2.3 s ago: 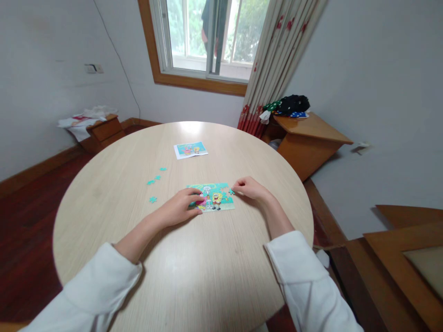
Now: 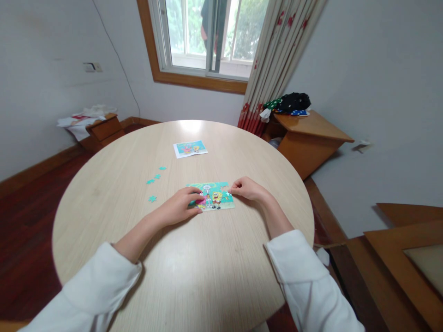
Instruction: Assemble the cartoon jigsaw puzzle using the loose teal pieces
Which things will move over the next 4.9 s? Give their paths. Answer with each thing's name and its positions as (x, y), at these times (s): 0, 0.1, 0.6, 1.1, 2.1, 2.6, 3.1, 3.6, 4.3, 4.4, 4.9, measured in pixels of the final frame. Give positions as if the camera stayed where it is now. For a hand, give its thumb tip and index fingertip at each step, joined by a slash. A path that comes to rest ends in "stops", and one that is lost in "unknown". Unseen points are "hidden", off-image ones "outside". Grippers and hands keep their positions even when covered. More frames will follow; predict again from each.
teal jigsaw piece: (150, 182) (150, 182) (150, 182) (149, 182) (148, 182) (153, 181) (164, 178) (182, 185) (184, 189) (184, 189) (183, 194)
left hand: (201, 209)/(207, 201) (201, 209)/(207, 200) (201, 208)/(207, 200) (173, 175)/(170, 185) (149, 182)/(149, 183) (155, 178)/(154, 177) (165, 176)/(161, 175) (183, 187)/(180, 187) (186, 187)/(182, 188) (185, 187)/(181, 188) (184, 191)/(180, 193)
right hand: (227, 192)/(237, 195) (227, 192)/(237, 195) (229, 193)/(236, 194) (234, 182)/(240, 185) (234, 181)/(239, 185) (233, 181)/(238, 185) (233, 181)/(238, 185) (232, 181)/(237, 184) stops

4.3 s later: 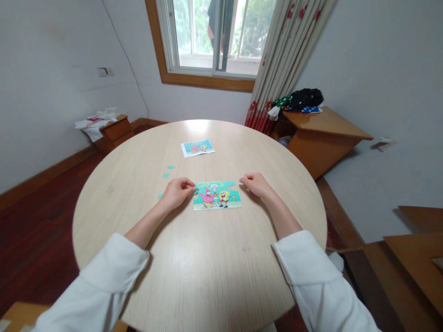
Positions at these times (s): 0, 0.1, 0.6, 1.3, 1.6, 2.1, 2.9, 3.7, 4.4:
teal jigsaw piece: (196, 190) (196, 190) (195, 195) (196, 196) (196, 196) (196, 197) stops
teal jigsaw piece: (171, 167) (171, 167) (171, 167) (171, 167) (171, 167) (171, 167) (171, 167) (171, 167) (176, 178)
left hand: (198, 188)/(194, 189) (198, 188)/(194, 189) (197, 192)/(193, 194) (197, 193)/(194, 195) (196, 193)/(194, 195) (195, 194)/(193, 198) (163, 176)/(165, 177) (165, 180)/(166, 176) (178, 179)/(181, 179)

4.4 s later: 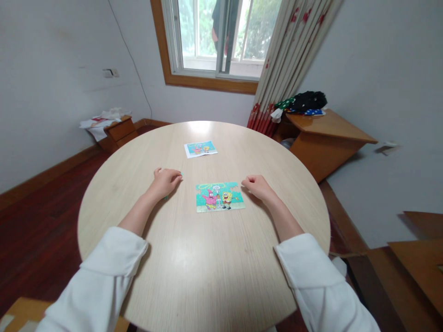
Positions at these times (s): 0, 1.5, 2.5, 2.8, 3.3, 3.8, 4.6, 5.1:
teal jigsaw piece: (179, 176) (183, 172) (175, 179) (160, 182) hidden hidden hidden hidden
left hand: (181, 177)/(183, 178) (186, 171)/(181, 172) (177, 176)/(175, 174) (163, 179)/(164, 180) (168, 178)/(165, 180) (170, 178)/(170, 178) (172, 179)/(173, 178) (169, 179)/(169, 180)

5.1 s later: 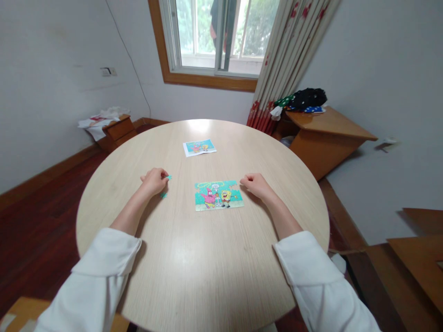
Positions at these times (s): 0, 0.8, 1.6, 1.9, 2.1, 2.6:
teal jigsaw piece: (168, 178) (178, 178) (196, 187) stops
left hand: (167, 178)/(168, 179) (178, 178)/(178, 178) (194, 188)/(193, 190) stops

